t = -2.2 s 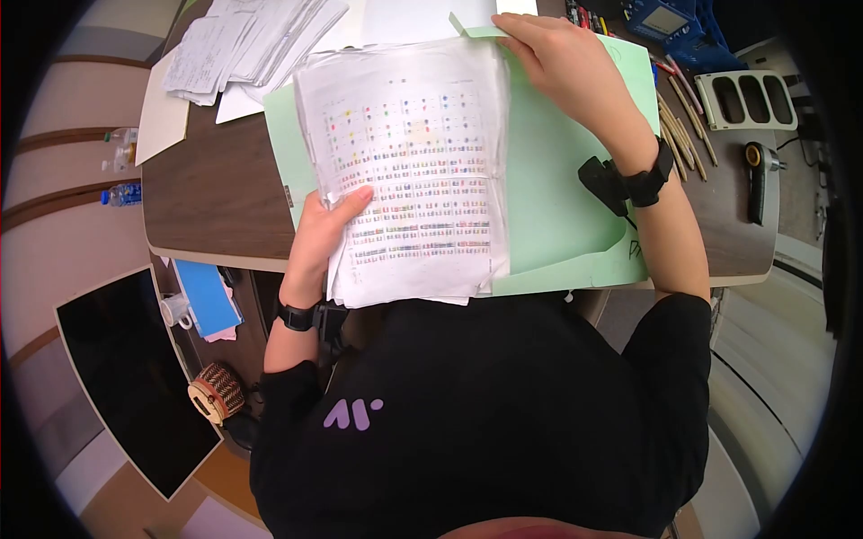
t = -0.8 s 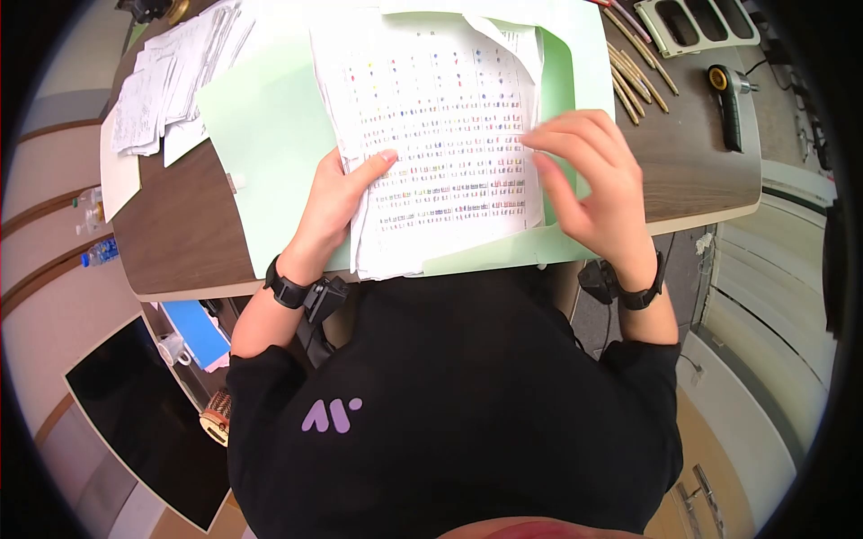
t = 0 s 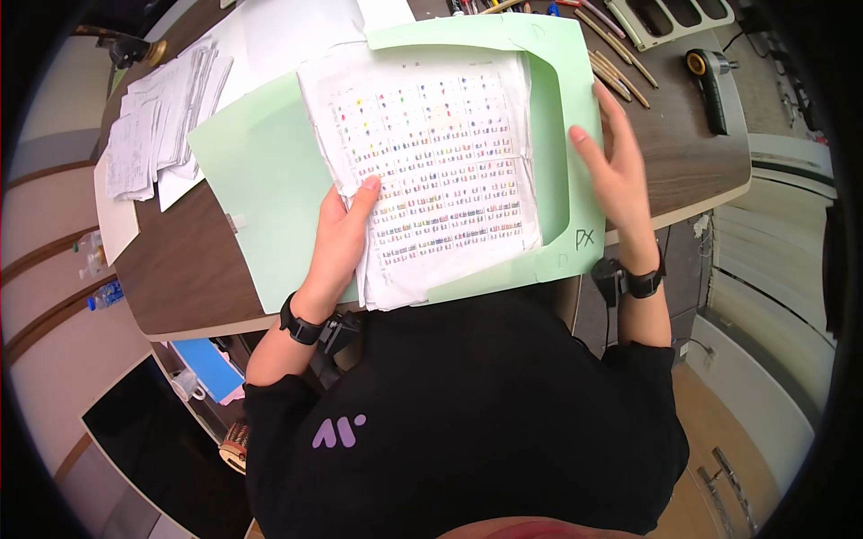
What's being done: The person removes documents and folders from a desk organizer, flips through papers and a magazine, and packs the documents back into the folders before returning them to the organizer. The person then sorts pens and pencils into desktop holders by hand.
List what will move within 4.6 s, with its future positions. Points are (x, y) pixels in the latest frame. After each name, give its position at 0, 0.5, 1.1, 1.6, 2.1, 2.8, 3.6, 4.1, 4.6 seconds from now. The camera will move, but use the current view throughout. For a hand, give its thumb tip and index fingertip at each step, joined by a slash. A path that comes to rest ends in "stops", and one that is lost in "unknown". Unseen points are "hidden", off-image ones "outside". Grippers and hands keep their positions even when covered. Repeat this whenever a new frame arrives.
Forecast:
light green box folder: (546, 155) (417, 159) (419, 181) (561, 157) (584, 179) (560, 171) hidden hidden hidden
stack of color-printed papers: (425, 168) (507, 165) (508, 157) (572, 207) hidden hidden hidden hidden hidden
left hand: (375, 176)/(384, 166) (475, 171)/(473, 159) (248, 255)/(240, 240) (566, 322)/(537, 311) (633, 215)/(608, 217) (488, 215)/(471, 174) (472, 194)/(489, 193) (470, 185)/(483, 188) (469, 178)/(482, 184)
right hand: (583, 126)/(607, 84) (583, 145)/(607, 100) (584, 144)/(601, 105) (621, 141)/(615, 120) (626, 158)/(608, 165) (614, 163)/(627, 143) unknown

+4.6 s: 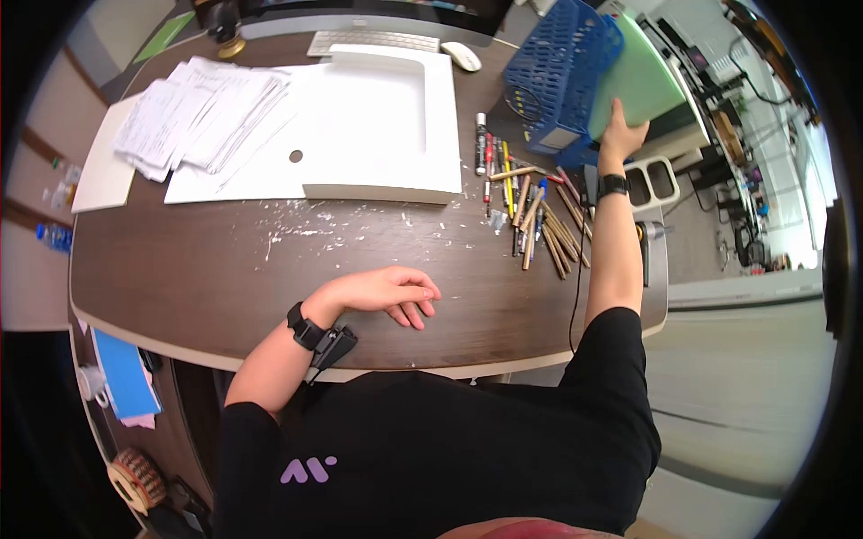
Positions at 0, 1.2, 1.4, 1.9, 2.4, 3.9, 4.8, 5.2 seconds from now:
white box folder: (317, 128) (302, 177) (318, 215) (345, 255) stops
stack of handwritten papers: (205, 119) (205, 119) (205, 119) (233, 194) (239, 194) (283, 206) (192, 198) (216, 212)
left hand: (431, 291)/(437, 299) (258, 289)/(274, 284) (171, 231)/(174, 226) (161, 210)/(165, 217) (184, 222)/(176, 224) (192, 253)/(195, 238) (166, 276)/(152, 250) (174, 269)/(151, 251)
right hand: (618, 98)/(635, 102) (348, 264)/(329, 243) (386, 307)/(365, 288) (330, 258)/(324, 246) (320, 162)/(321, 158) (293, 154)/(314, 132) (233, 173)/(231, 143) (250, 229)/(237, 187)

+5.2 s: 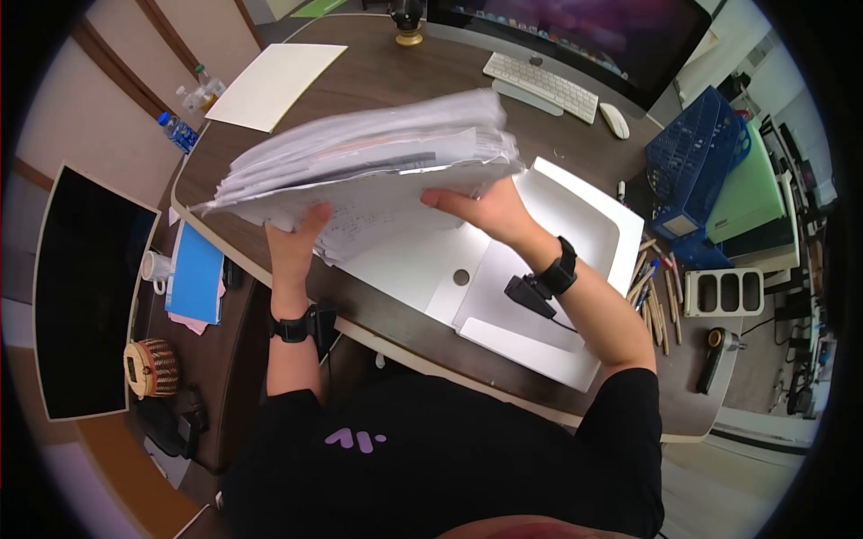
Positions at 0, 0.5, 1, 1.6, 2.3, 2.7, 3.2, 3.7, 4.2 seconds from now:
stack of handwritten papers: (371, 175) (374, 169) (375, 165) (390, 156) (422, 155) (444, 164) (465, 176) (483, 187) (457, 214)
left hand: (323, 205)/(303, 179) (337, 195)/(322, 167) (349, 188)/(332, 154) (363, 172)/(346, 146) (380, 191)/(368, 167) (356, 188)/(347, 142) (420, 172)/(409, 143) (423, 204)/(415, 180) (389, 204)/(390, 193)
right hand: (427, 201)/(426, 161) (445, 172)/(446, 140) (443, 161)/(444, 141) (451, 153)/(452, 149) (460, 166)/(459, 164) (494, 141)/(484, 131) (529, 153)/(522, 132) (505, 200)/(497, 191) (545, 288)/(544, 271)

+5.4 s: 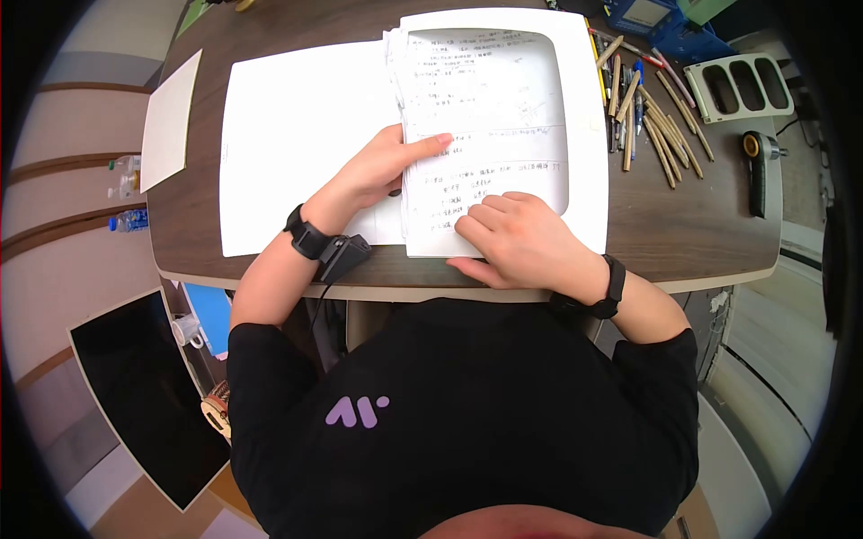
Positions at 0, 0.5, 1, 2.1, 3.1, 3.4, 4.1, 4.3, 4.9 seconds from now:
white box folder: (398, 135) (400, 138) (411, 140) (458, 153) (451, 128) (451, 126) (463, 143) (465, 142) (481, 143)
stack of handwritten papers: (483, 132) (496, 132) (503, 130) (503, 130) (503, 130) (503, 130) (503, 130) (503, 130) hidden
left hand: (446, 139)/(446, 135) (430, 142)/(426, 125) (232, 204)/(231, 190) (408, 252)/(448, 160) (440, 295)/(433, 234) (428, 304)/(424, 241) (356, 148)/(364, 138) (360, 143)/(373, 133) (367, 140)/(386, 138)
right hand: (462, 258)/(480, 235) (462, 259)/(481, 234) (458, 261)/(479, 233) (477, 197)/(473, 173) (431, 135)/(476, 141) (424, 137)/(475, 150) (486, 119)/(492, 101) (490, 122)/(491, 94) (534, 109)/(528, 85)

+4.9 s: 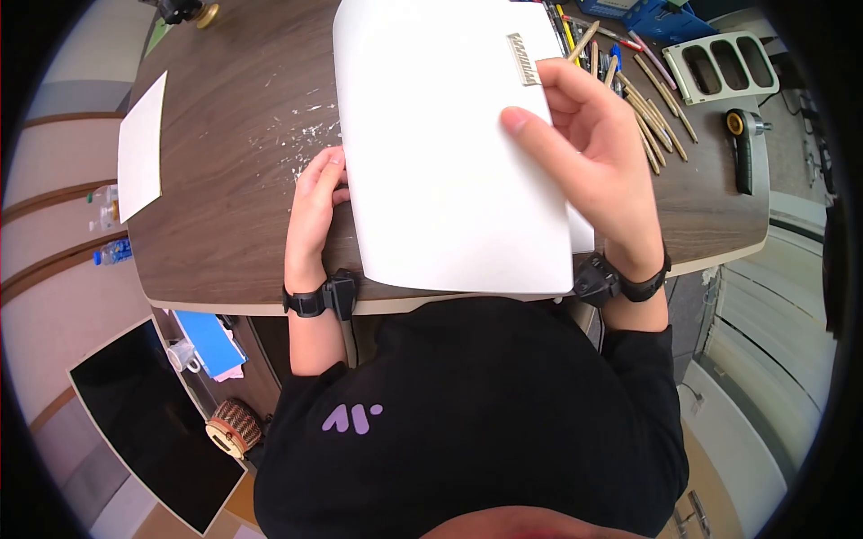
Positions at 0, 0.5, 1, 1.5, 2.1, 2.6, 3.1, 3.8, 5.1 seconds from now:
white box folder: (456, 148) (482, 138) (476, 127) (466, 125) (476, 75) hidden hidden hidden outside
left hand: (337, 156)/(357, 150) (384, 163)/(381, 153) (395, 165)/(378, 154) (393, 148)/(393, 147) (337, 155)/(367, 102) (341, 108)/(384, 115) (343, 108)/(387, 116) (345, 104)/(388, 115) (541, 131)/(530, 143)
right hand: (509, 119)/(501, 91) (576, 108)/(588, 130) (575, 112)/(595, 137) (568, 125)/(584, 150) (606, 135)/(582, 72) unknown

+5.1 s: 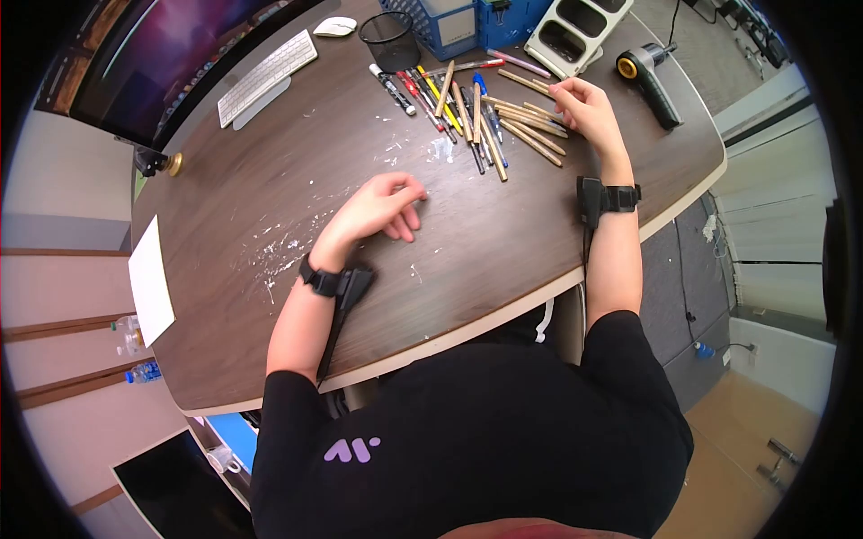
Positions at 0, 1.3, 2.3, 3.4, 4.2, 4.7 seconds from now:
wooden pencil: (519, 109) (518, 98) (572, 58) (566, 46) stops
wooden pencil: (556, 90) (556, 90) (556, 90) (556, 90) (588, 60) (563, 46)
left hand: (420, 187)/(421, 200) (424, 118)/(448, 133) (426, 120)/(446, 133) (427, 121)/(448, 134) (549, 103)/(539, 98) (546, 49)/(533, 41)
right hand: (553, 85)/(552, 93) (535, 104)/(535, 92) (597, 65)/(580, 52) (572, 64)/(586, 51) (579, 62)/(567, 67) (605, 65)/(597, 66)

